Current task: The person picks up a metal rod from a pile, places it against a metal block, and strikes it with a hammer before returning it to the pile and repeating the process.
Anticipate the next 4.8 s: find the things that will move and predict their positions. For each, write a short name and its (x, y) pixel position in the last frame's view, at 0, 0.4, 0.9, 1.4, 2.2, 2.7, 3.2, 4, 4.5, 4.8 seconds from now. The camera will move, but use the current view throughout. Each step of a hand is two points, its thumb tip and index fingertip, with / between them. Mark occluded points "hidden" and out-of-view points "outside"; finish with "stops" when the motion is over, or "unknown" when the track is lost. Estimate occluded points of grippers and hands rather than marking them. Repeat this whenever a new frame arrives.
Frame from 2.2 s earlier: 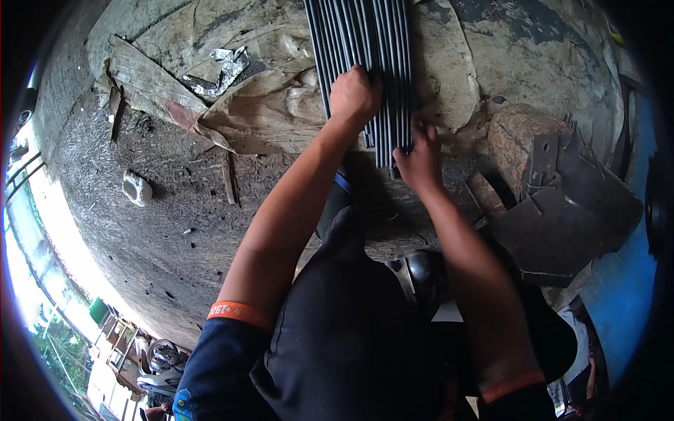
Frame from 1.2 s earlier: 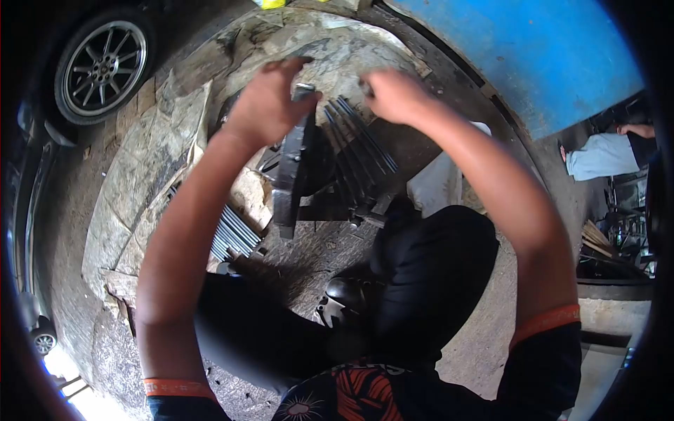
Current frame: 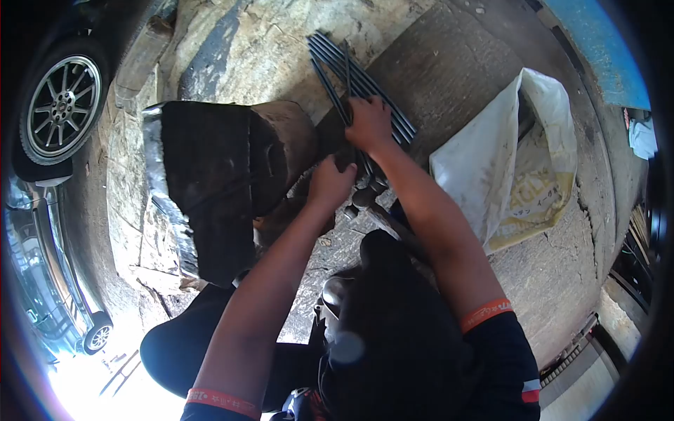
small bunch of dark metal rods: (358, 95) (350, 88) (341, 89) (338, 84) (325, 125) stops
left hand: (351, 166)/(336, 158) (363, 146)/(355, 141) (356, 156)/(358, 140) (361, 148)/(368, 132) unknown
right hand: (350, 127)/(352, 100) (366, 126)/(386, 99) (358, 143)/(368, 129) (361, 150)/(370, 134) unknown

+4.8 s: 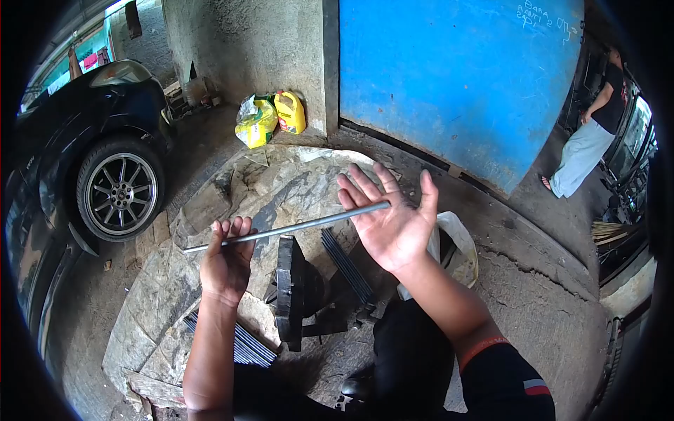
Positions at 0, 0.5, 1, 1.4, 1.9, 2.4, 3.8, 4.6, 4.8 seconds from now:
ball-peen hammer with wooden handle: (368, 316) (368, 316) (368, 316) (368, 316) (368, 316) (368, 316) (365, 253) (317, 249) (299, 199)
single metal rod: (289, 228) (294, 225) (236, 256) (257, 268) (268, 272) (263, 274) stops
left hand: (212, 225)/(226, 224) (228, 231)/(233, 225) (200, 236)/(209, 234) (258, 273)/(252, 273) (267, 280)/(264, 279) (259, 281)/(256, 283) (259, 287)/(254, 288) (258, 282)/(253, 290) (259, 281)/(253, 290)
right hand: (429, 173)/(377, 166) (438, 177)/(377, 159) (356, 205)/(352, 201) (365, 326)/(371, 310) (340, 279)/(342, 275) (281, 262)/(276, 258) (349, 261)/(352, 248) (302, 253)/(303, 248) (285, 200)/(284, 193)

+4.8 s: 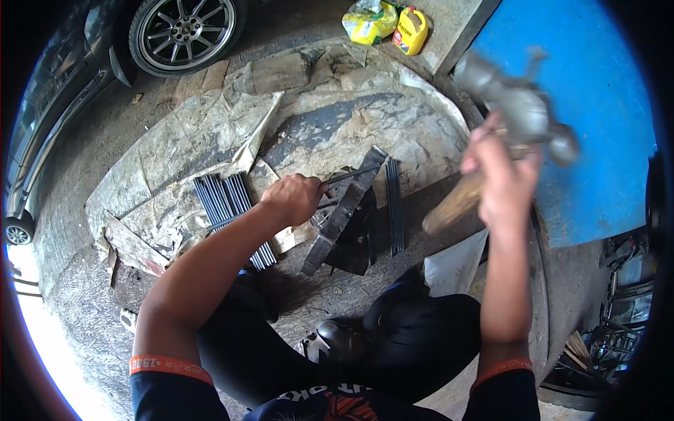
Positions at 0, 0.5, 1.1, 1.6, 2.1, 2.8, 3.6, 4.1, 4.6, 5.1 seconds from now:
ball-peen hammer with wooden handle: (500, 142) (419, 185) (414, 187) (457, 151) (418, 185) (427, 189) (425, 188) (470, 155) (412, 190) (406, 188)
left hand: (326, 187)/(309, 192) (320, 185)/(305, 189) (313, 191)/(303, 191) (320, 190)/(308, 191) (327, 188)/(316, 189) (327, 189)/(316, 191) (326, 189)/(314, 190) (326, 190)/(316, 196) (329, 190)/(319, 198) (323, 187)/(313, 193)
right hand: (479, 129)/(484, 120) (401, 179)/(404, 175) (402, 183)/(405, 175) (435, 146)/(440, 139) (399, 176)/(404, 168) (406, 178)/(412, 171) (405, 179)/(411, 170) (432, 159)/(440, 148) (397, 181)/(402, 172) (393, 181)/(399, 175)

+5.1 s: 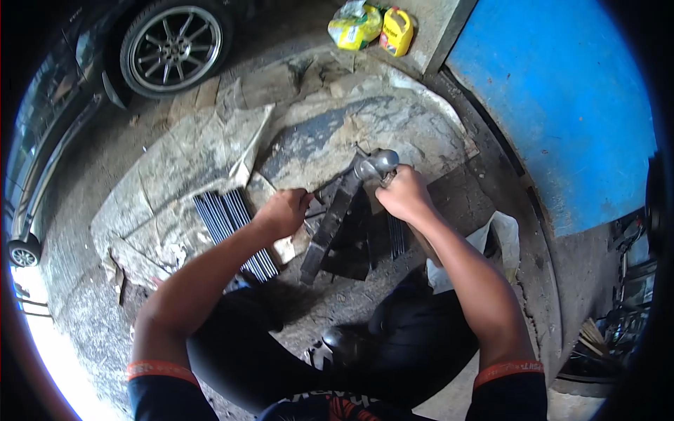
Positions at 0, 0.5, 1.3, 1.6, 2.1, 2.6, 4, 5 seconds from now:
ball-peen hammer with wooden handle: (394, 189) (420, 160) (401, 191) (398, 187) (392, 187) (404, 195) (447, 137) (394, 192)
right hand: (380, 184)/(386, 177) (401, 161)/(402, 151) (388, 187)/(394, 179) (379, 188)/(383, 179) (374, 183)/(379, 173) (386, 189)/(392, 182) (412, 137)/(416, 129) (382, 193)/(390, 185)

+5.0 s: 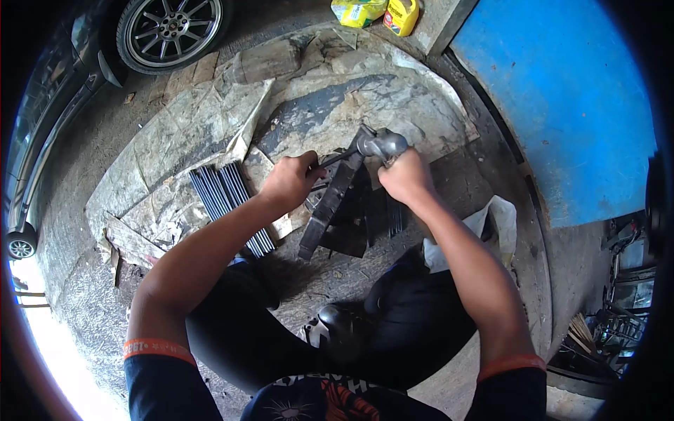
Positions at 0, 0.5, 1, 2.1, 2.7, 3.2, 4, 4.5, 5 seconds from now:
ball-peen hammer with wooden handle: (397, 168) (408, 154) (410, 176) (396, 169) (407, 177) (417, 142) (431, 145) (416, 170) (409, 161)
left hand: (324, 173)/(311, 168) (321, 173)/(310, 176) (327, 175)/(318, 177) (328, 167)/(318, 174) (331, 164)/(319, 178) (326, 171)/(316, 176) (326, 168)/(315, 176) (331, 170)/(320, 177) (331, 172)/(319, 183)
right hand: (386, 169)/(393, 161) (387, 151)/(393, 140) (394, 171)/(400, 163) (383, 166)/(385, 153) (392, 171)/(397, 163) (395, 141)/(399, 130) (408, 147)/(412, 136) (393, 163)/(397, 151) (389, 155)/(394, 145)

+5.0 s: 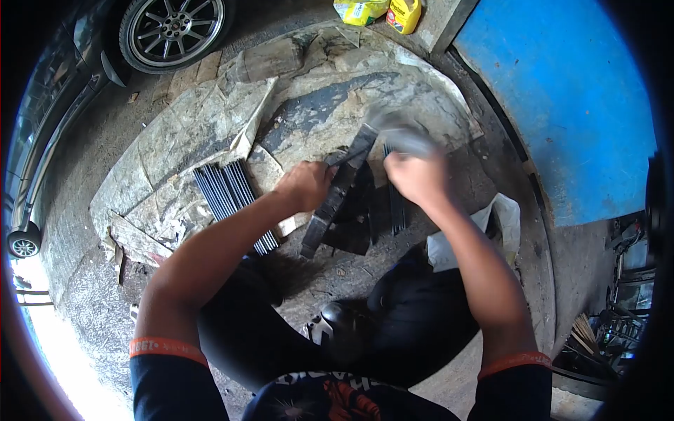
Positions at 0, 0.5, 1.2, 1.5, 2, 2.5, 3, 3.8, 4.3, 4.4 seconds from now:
ball-peen hammer with wooden handle: (411, 158) (407, 164) (399, 169) (458, 126) (454, 183) (468, 235) (458, 247) (522, 219) (545, 221) (537, 219)
single metal rod: (331, 165) (336, 166) (337, 164) (333, 165) (341, 157) (390, 217) (409, 234) (435, 209) (449, 164) (451, 158)
left hand: (333, 169)/(321, 180) (334, 170)/(321, 178) (338, 169)/(324, 178) (333, 167)/(320, 177) (334, 160)/(323, 196) (379, 226)/(358, 261) (387, 241)/(380, 271) (376, 231)/(366, 229) (321, 154)/(299, 149) (309, 136)/(304, 140)
right hand: (390, 152)/(395, 142) (391, 162)/(393, 147) (389, 165)/(392, 156) (435, 122)/(436, 117) (439, 168)/(445, 161) (422, 244)/(444, 238) (413, 255)/(423, 239) (505, 201)/(512, 182) (554, 193)/(555, 184) (544, 191)/(546, 181)

